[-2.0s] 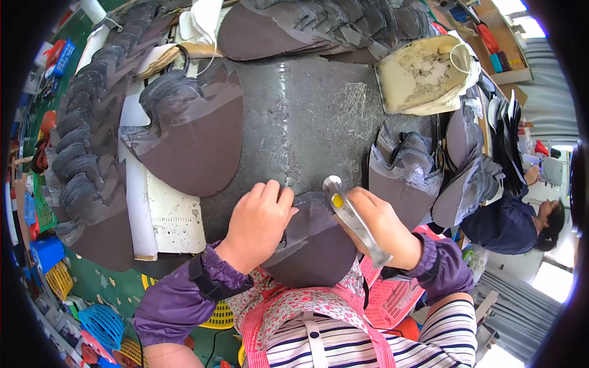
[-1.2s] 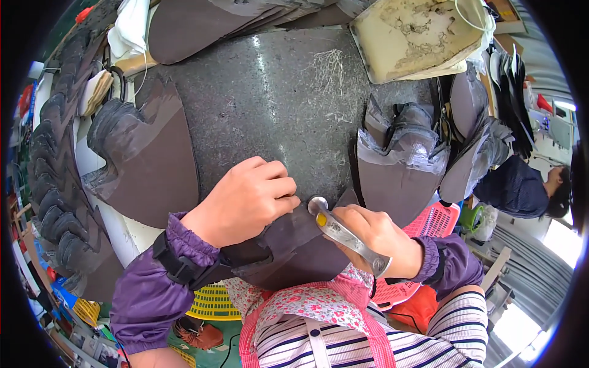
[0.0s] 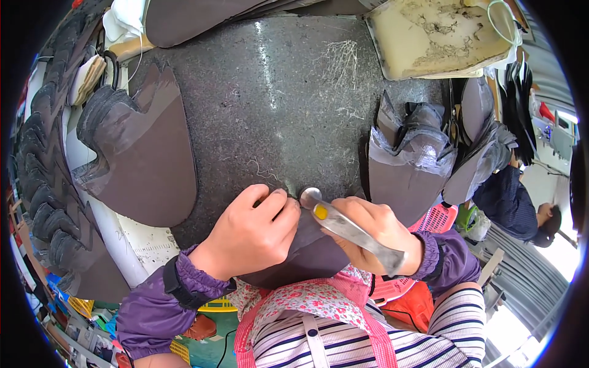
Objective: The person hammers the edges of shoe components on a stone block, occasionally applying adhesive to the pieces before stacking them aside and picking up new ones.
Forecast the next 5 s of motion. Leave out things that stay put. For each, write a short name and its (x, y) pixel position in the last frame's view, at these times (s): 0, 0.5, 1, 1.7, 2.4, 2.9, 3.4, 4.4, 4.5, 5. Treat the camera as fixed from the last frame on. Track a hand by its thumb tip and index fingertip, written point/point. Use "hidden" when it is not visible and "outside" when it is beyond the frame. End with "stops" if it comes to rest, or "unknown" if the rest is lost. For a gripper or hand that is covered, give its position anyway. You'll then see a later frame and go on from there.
metal hammer with yellow dot: (348, 227) (345, 229) (338, 230) (323, 242) (315, 245) (314, 248) (316, 245) (322, 235) (313, 224) (423, 187)
dark brown leather shoe upper: (308, 252) (311, 250) (306, 253) (305, 256) (303, 256) (310, 255) (312, 254) (321, 245) (310, 244) (380, 204)
dark brown leather shoe upper: (143, 153) (143, 153) (143, 153) (143, 153) (143, 153) (143, 153) (143, 153) (143, 153) (143, 153) (165, 140)
left hand: (281, 224)/(290, 209) (280, 229)/(288, 216) (276, 234)/(275, 220) (270, 242)/(270, 227) (265, 244)/(257, 229) (270, 251)/(265, 234) (271, 247)/(266, 238) (285, 260)/(277, 242) (273, 253)/(268, 237) (122, 124)/(98, 116)
right hand: (331, 231)/(328, 213) (335, 231)/(326, 210) (340, 241)/(323, 210) (329, 250)/(308, 223) (323, 252)/(296, 226) (327, 257)/(292, 229) (329, 258)/(294, 228) (333, 251)/(308, 225) (317, 217)/(307, 197) (403, 195)/(414, 173)

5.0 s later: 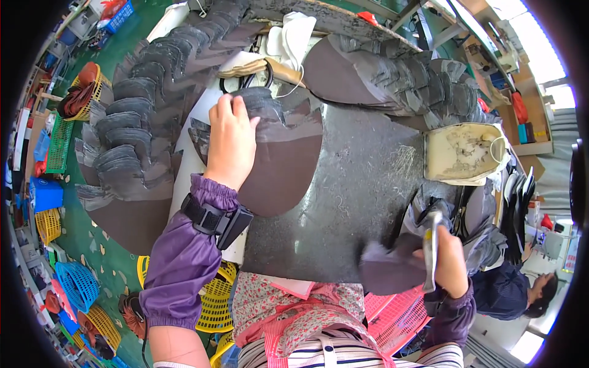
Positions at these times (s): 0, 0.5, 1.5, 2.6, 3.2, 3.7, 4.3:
metal hammer with yellow dot: (431, 250) (419, 241) (426, 273) (371, 272) (373, 271) (373, 269) (368, 268)
dark brown leather shoe upper: (394, 265) (407, 255) (419, 248) stops
dark brown leather shoe upper: (274, 152) (299, 164) (333, 276) stops
left hand: (252, 118)/(238, 97) (269, 135)/(247, 129) (312, 143)/(295, 112) (335, 245)/(348, 233) (327, 245)/(337, 240) (325, 247)/(337, 240) (322, 254)/(332, 243)
right hand: (416, 255)/(428, 240) (402, 231)/(409, 219) (381, 274)/(392, 258) (363, 276)/(367, 259) (361, 273)/(366, 258) (361, 274)/(365, 261) (358, 269)/(359, 254)

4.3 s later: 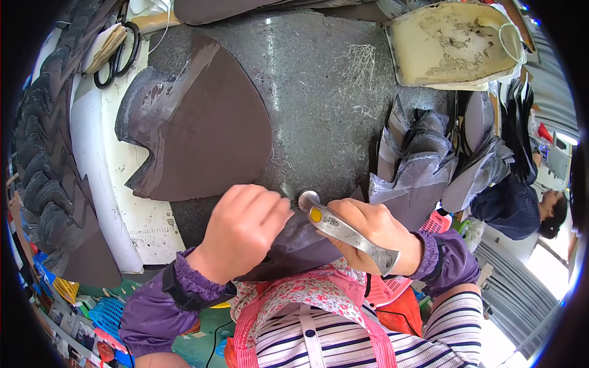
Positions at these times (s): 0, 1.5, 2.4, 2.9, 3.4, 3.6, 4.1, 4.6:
metal hammer with yellow dot: (341, 230) (319, 246) (315, 249) (314, 251) (311, 249) (297, 229) (442, 168) (413, 189)
dark brown leather shoe upper: (299, 247) (295, 258) (294, 261) (294, 261) (303, 255) (292, 261) (403, 193) (403, 185)
dark brown leather shoe upper: (201, 124) (201, 124) (201, 124) (201, 124) (201, 124) (201, 124) (226, 141) (304, 238)
left hand: (275, 227)/(283, 208) (270, 246)/(271, 228) (266, 250)/(262, 236) (272, 260)/(268, 245) (281, 264)/(274, 246) (267, 256)/(263, 233) (163, 117)/(147, 103) (280, 214)/(279, 191)
right hand: (330, 233)/(325, 214) (329, 252)/(305, 223) (320, 252)/(298, 229) (319, 257)/(295, 231) (315, 248)/(301, 231) (304, 220)/(300, 206) (440, 165)/(442, 157) (391, 199)/(400, 178)

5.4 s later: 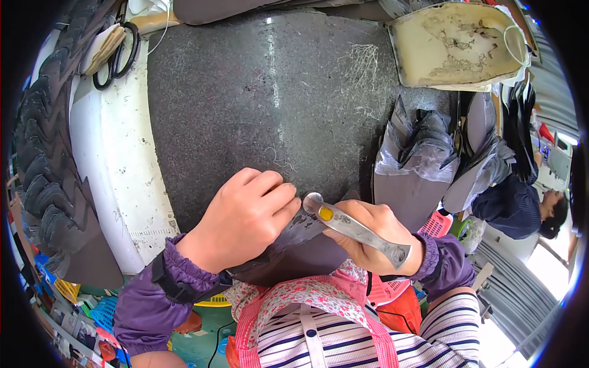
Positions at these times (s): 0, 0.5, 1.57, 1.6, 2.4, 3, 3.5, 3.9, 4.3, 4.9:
metal hammer with yellow dot: (352, 227) (352, 230) (332, 238) (330, 238) (318, 245) (313, 247) (312, 247) (313, 246) (314, 247) (305, 224)
dark brown leather shoe upper: (299, 250) (307, 250) (306, 255) (306, 255) (300, 257) (306, 256) (307, 255) (309, 254) (316, 253) (312, 236)
left hand: (281, 219)/(292, 204) (283, 224)/(290, 208) (272, 236)/(274, 218) (272, 235)/(275, 219) (261, 246)/(257, 228) (262, 246)/(257, 234) (267, 253)/(262, 241) (267, 255)/(262, 244) (276, 260)/(271, 244) (280, 264)/(276, 244)
right hand: (330, 238)/(331, 217) (328, 234)/(327, 216) (334, 245)/(315, 217) (333, 247)/(313, 219) (322, 249)/(307, 229) (319, 255)/(297, 230) (321, 260)/(295, 231) (322, 258)/(293, 231) (320, 257)/(295, 231) (311, 211)/(301, 198)

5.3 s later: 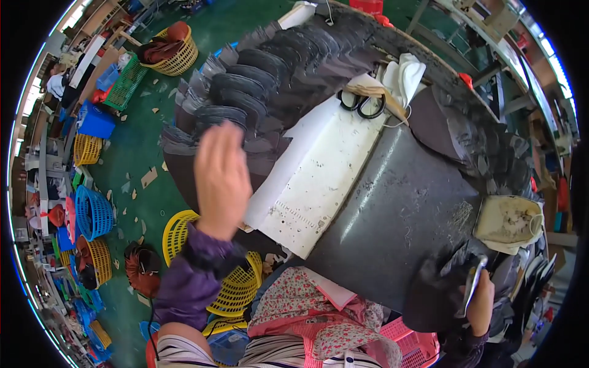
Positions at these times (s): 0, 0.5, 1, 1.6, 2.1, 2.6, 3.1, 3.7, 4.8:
metal hammer with yellow dot: (473, 283) (476, 284) (464, 296) (470, 310) (396, 305) (399, 306) (403, 302) (397, 301) (397, 299)
dark brown leather shoe upper: (434, 294) (447, 291) (452, 287) stops
dark brown leather shoe upper: (184, 166) (229, 177) (270, 207) (377, 302) (358, 305) stops
left hand: (244, 157)/(240, 135) (219, 144)/(207, 135) (242, 196)/(230, 194) (365, 300)/(361, 293) (359, 278)/(360, 262) (377, 272)/(388, 265) (373, 271)/(382, 268) (368, 276)/(379, 270) (363, 275)/(373, 265)
right hand: (464, 288)/(471, 280) (481, 278)/(485, 273) (461, 288)/(467, 282) (455, 298)/(463, 296) (386, 308)/(394, 294) (387, 310)/(396, 293) (390, 300)/(397, 287) (390, 308)/(399, 285) (392, 306)/(398, 284)

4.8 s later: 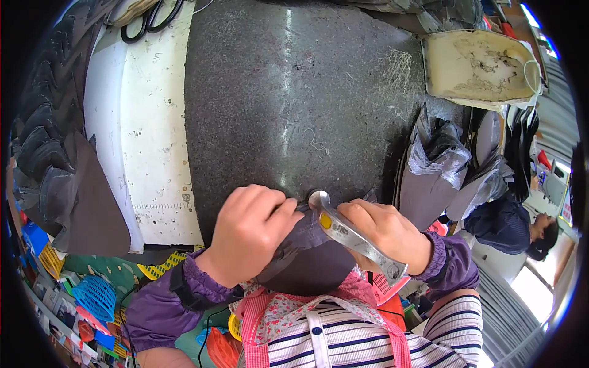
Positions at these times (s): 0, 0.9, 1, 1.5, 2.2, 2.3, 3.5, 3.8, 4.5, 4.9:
metal hammer with yellow dot: (352, 236) (343, 242) (334, 247) (325, 250) (326, 250) (326, 251) (320, 230) (443, 197) (427, 212) (349, 235)
dark brown leather shoe upper: (311, 256) (310, 259) (308, 262) (307, 262) (309, 261) (309, 261) (297, 260) (384, 224) (420, 197) (420, 197)
dark brown leather shoe upper: (85, 202) (85, 202) (85, 202) (85, 202) (85, 202) (85, 202) (85, 202) (85, 202) (321, 239) (307, 244)
left hand: (287, 223)/(292, 205) (281, 236)/(287, 220) (278, 236)/(280, 219) (278, 239)/(278, 226) (275, 244)/(275, 232) (275, 246)/(275, 233) (255, 245)/(254, 229) (58, 201)/(38, 198) (292, 227)/(288, 214) (298, 205)/(305, 187)
right hand: (349, 244)/(341, 216) (341, 244)/(332, 222) (337, 245)/(326, 225) (329, 248)/(319, 229) (336, 251)/(311, 230) (337, 250)/(311, 230) (334, 228)/(328, 211) (420, 205)/(430, 183) (407, 216)/(416, 183) (343, 244)/(342, 219)

